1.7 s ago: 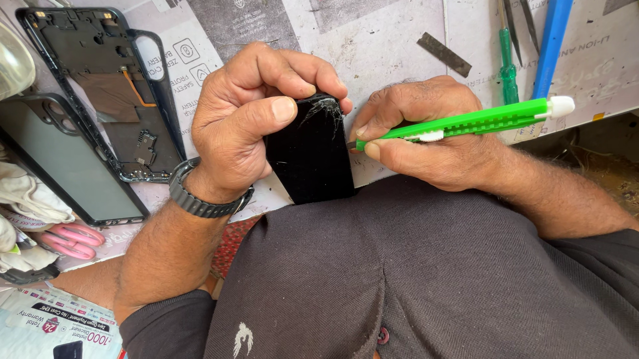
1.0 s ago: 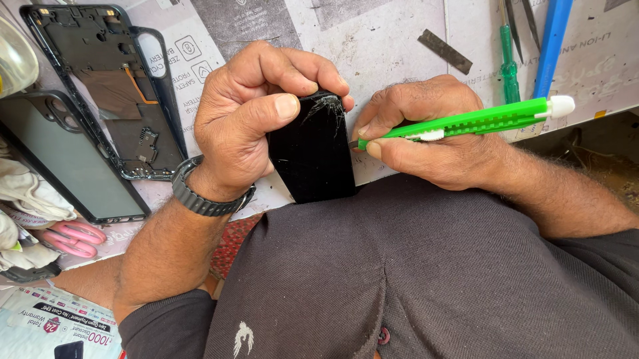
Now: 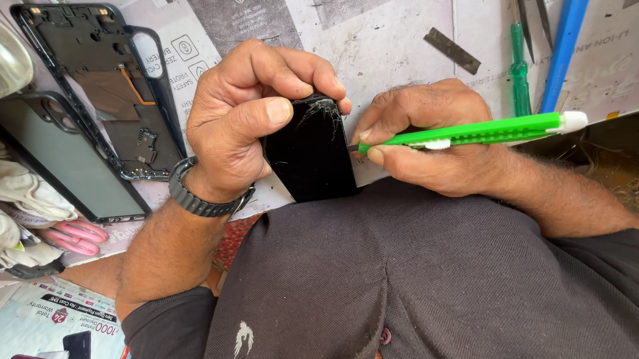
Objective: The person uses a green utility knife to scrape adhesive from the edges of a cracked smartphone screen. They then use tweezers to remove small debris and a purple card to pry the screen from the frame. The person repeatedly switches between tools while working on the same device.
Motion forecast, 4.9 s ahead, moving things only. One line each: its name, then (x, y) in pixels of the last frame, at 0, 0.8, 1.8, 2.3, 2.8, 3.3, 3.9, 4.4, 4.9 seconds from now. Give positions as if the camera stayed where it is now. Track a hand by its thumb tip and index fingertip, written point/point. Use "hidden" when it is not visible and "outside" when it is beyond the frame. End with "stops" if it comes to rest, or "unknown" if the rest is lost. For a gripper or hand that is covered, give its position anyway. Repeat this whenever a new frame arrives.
green utility knife: (469, 134) (470, 144) (472, 142) (468, 137) (466, 147) (464, 151) (462, 154) (466, 149) (468, 149)
left hand: (278, 103)/(291, 100) (281, 104)/(292, 99) (280, 106)/(292, 102) (281, 105)/(293, 101) (282, 107)/(294, 103) (283, 106)/(294, 102) (276, 103)/(289, 100) (270, 104)/(282, 99) (263, 105)/(276, 100)
right hand: (372, 151)/(377, 143) (375, 152)/(380, 145) (377, 151)/(384, 144) (376, 154)/(382, 149) (377, 161)/(382, 157) stops

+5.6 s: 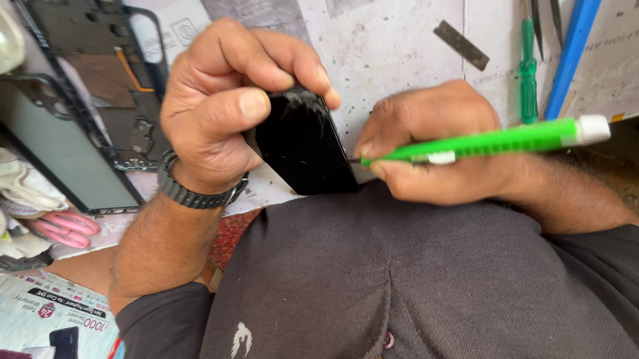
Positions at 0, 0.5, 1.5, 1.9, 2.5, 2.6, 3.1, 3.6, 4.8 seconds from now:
cracked black smartphone: (303, 143) (280, 176) (270, 128) (260, 139) (269, 195) (271, 192) (284, 168) (277, 160) (315, 158)
green utility knife: (481, 144) (461, 254) (444, 283) (419, 283) (510, 166) (511, 159) (512, 162) (523, 118) (514, 121)
left hand: (255, 98)/(269, 93) (215, 133)/(233, 110) (295, 148)/outside (301, 153)/(144, 1) (222, 184)/(291, 97) (216, 173)/(301, 104) (238, 136)/(320, 92) (202, 154)/(287, 45) (241, 92)/(301, 72)
right hand: (376, 166)/(377, 153) (351, 198)/(351, 199) (348, 198)/(347, 214) (349, 201)/(343, 216) (390, 165)/(396, 153) (392, 163)/(395, 151) (397, 160)/(397, 147) (399, 146)/(406, 134) (395, 157)/(393, 149)

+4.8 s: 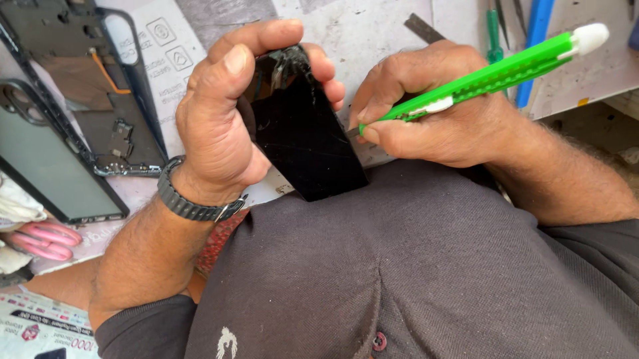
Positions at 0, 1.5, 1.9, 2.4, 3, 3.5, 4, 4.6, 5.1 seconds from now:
cracked black smartphone: (305, 126) (303, 128) (305, 127) (305, 126) (305, 126) (303, 126) (301, 123) (256, 129) (253, 131)
green utility knife: (479, 82) (460, 65) (466, 72) (464, 80) (467, 94) (469, 97) (490, 120) (469, 177) (476, 160)
left hand: (234, 58)/(289, 45) (243, 64)/(295, 53) (244, 62)/(295, 52) (247, 63)/(297, 55) (247, 64)/(298, 55) (245, 61)/(295, 53) (224, 54)/(276, 45) (136, 38)/(196, 19) (138, 51)/(210, 33)
right hand: (379, 127)/(376, 119) (370, 131)/(368, 128) (377, 128)/(370, 124) (378, 129)/(372, 128) (380, 136)/(371, 135) (377, 136)/(375, 132) (378, 136)/(390, 132) (372, 121)/(384, 113) (361, 154)/(365, 126)

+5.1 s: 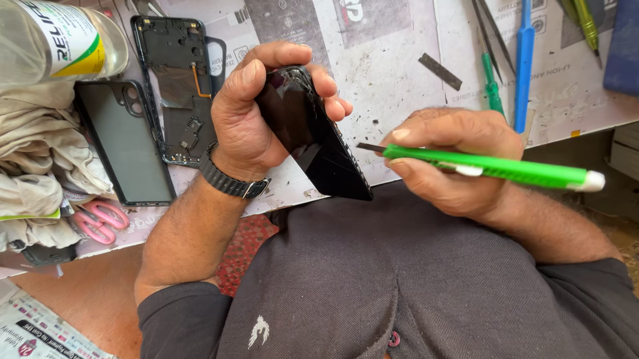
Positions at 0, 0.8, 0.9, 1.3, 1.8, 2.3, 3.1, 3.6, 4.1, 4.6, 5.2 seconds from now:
cracked black smartphone: (313, 135) (319, 132) (320, 127) (319, 135) (319, 142) (320, 139) (320, 131) (319, 129) (307, 101) (307, 95) (310, 103)
green utility knife: (485, 167) (476, 169) (466, 172) (488, 152) (479, 150) (469, 156) (465, 153) (461, 163) (409, 114) (414, 66) (414, 66)
left hand: (250, 70)/(298, 64) (252, 72)/(301, 65) (253, 71)/(301, 63) (257, 81)/(305, 71) (258, 90)/(306, 83) (259, 87)/(308, 75) (255, 78)/(306, 65) (256, 77)/(304, 61) (229, 34)/(276, 19) (234, 8)/outside (242, 23)/outside
right hand: (394, 160)/(400, 136) (380, 159)/(387, 138) (374, 159)/(382, 138) (395, 150)/(400, 129) (381, 140)/(392, 120) (375, 139)/(384, 120) (375, 132)/(387, 115) (374, 132)/(386, 120) (407, 83)/(399, 57) (631, 50)/outside outside

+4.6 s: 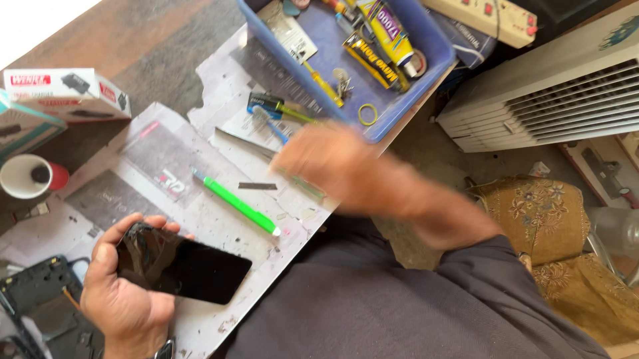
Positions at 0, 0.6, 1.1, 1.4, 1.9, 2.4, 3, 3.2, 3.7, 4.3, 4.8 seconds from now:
cracked black smartphone: (183, 264) (185, 268) (184, 245) (188, 251) (176, 292) (185, 282) (213, 262) (212, 262) (217, 257) (216, 264) (217, 267)
purple galaxy-print card: hidden hidden hidden (306, 186) (233, 186) (183, 192) stops
left hand: (103, 247)/(133, 218) (109, 253)/(136, 220) (114, 220)/(142, 194) (130, 227)/(164, 203) (147, 274)/(148, 250) (136, 269)/(130, 243) (196, 277)/(167, 236) (197, 265)/(174, 240) (190, 257)/(183, 252) (185, 263)/(179, 257) (187, 266)/(182, 257)
right hand: (293, 163)/(283, 157) (371, 65)/(375, 53) unknown

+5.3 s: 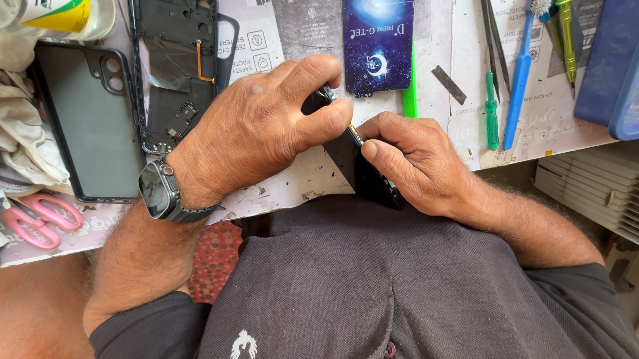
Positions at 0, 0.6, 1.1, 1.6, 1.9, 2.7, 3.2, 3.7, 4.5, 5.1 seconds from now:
cracked black smartphone: (354, 152) (358, 147) (360, 141) (360, 141) (361, 142) (360, 148) (348, 145) (348, 149) (352, 166) (352, 177)
metal tweezers: (494, 42) (494, 42) (494, 42) (494, 42) (502, 2) (476, 107) (476, 84) (478, 95) (489, 183) (444, 222)
left hand: (322, 121)/(333, 109) (317, 109)/(341, 106) (316, 103)/(338, 97) (311, 107)/(332, 100) (319, 115)/(342, 83) (320, 131)/(346, 66) (324, 143)/(333, 55) (326, 148)/(338, 63) (338, 177)/(358, 114) (344, 169)/(350, 146)
right hand: (365, 147)/(358, 148) (415, 130)/(414, 116) (453, 84)/(461, 70) (465, 86)/(471, 81) (503, 33)/(509, 13) (475, 118)/(487, 88) (463, 94)/(499, 59) (462, 106)/(489, 68) (460, 180)/(479, 149) (425, 203)/(449, 202)

